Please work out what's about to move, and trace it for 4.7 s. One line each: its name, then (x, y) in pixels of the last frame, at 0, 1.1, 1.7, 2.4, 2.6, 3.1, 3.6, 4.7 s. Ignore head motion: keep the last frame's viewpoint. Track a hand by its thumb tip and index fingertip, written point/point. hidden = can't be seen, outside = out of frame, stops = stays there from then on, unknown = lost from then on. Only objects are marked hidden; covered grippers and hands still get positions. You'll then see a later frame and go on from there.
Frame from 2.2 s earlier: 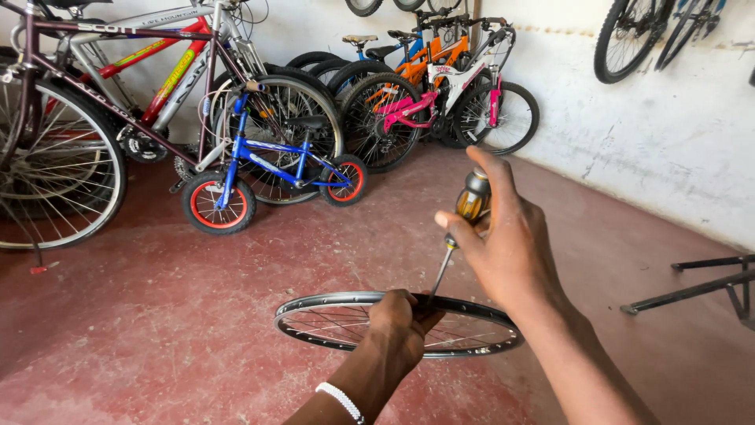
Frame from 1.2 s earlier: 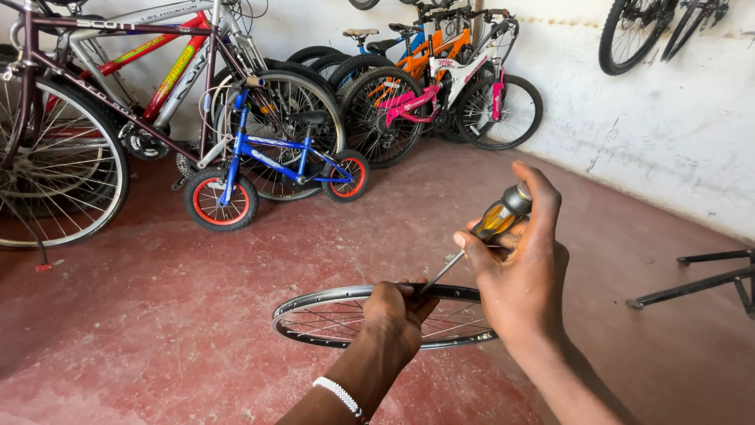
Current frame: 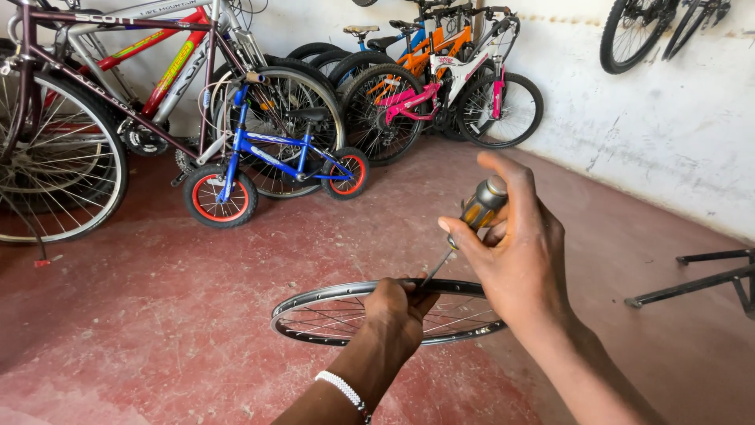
yellow and black screwdriver: (465, 229) (460, 201) (478, 199) (473, 199) (474, 195) (483, 194) (471, 198) (468, 200)
left hand: (404, 289)/(411, 280) (402, 277)/(407, 269) (408, 276)/(414, 270) (408, 274)/(418, 269) (415, 277)/(423, 271) (416, 275)/(423, 270) (412, 273)/(421, 267) (406, 266)/(413, 260)
right hand: (447, 230)/(486, 158) (456, 200)/(470, 123) (473, 170)/(492, 121) (471, 168)/(489, 114) (486, 155)/(510, 103) (492, 159)/(511, 110) (466, 161)/(498, 149) (483, 167)/(488, 124)

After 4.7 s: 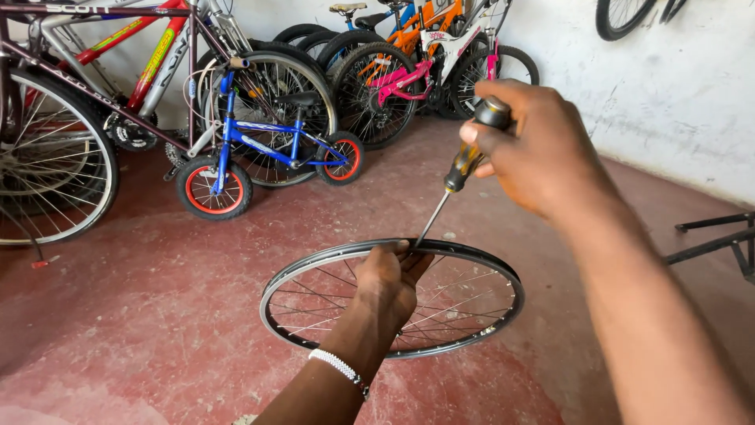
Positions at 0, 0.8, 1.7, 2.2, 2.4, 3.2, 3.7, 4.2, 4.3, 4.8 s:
yellow and black screwdriver: (458, 174) (461, 176) (467, 180) (441, 187) (432, 185) (455, 186) (463, 194) (460, 201) (460, 201) (445, 185)
left hand: (400, 246)/(407, 240) (400, 248)/(407, 244) (409, 249)/(414, 247) (368, 237)/(376, 247) (356, 232)/(356, 254) (345, 234)/(368, 243) (349, 235)/(375, 241) (351, 235)/(373, 241) (353, 236)/(374, 241) (357, 232)/(375, 239)
right hand: (472, 138)/(475, 92) (462, 149)/(479, 143) (455, 144)/(480, 134) (431, 170)/(440, 170) (423, 180)/(430, 177) (447, 168)/(457, 173) (456, 186)/(455, 189) (458, 198)/(451, 196) (457, 197)/(450, 198) (438, 203)/(439, 141)

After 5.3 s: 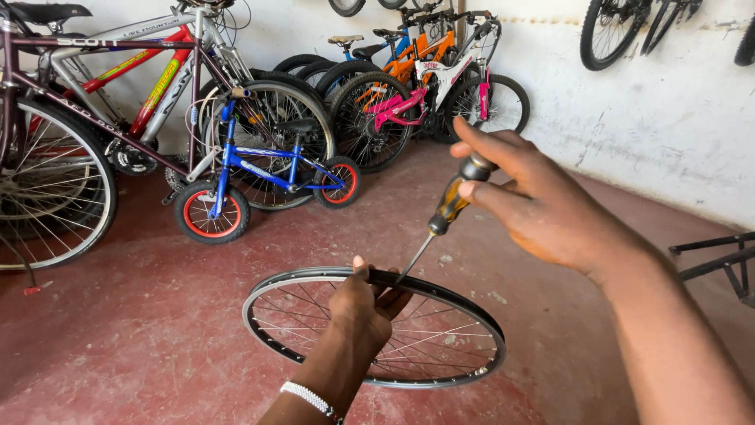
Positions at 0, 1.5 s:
left hand: (356, 261)/(371, 268) (371, 260)/(389, 270)
right hand: (471, 194)/(454, 124) (450, 191)/(460, 141)

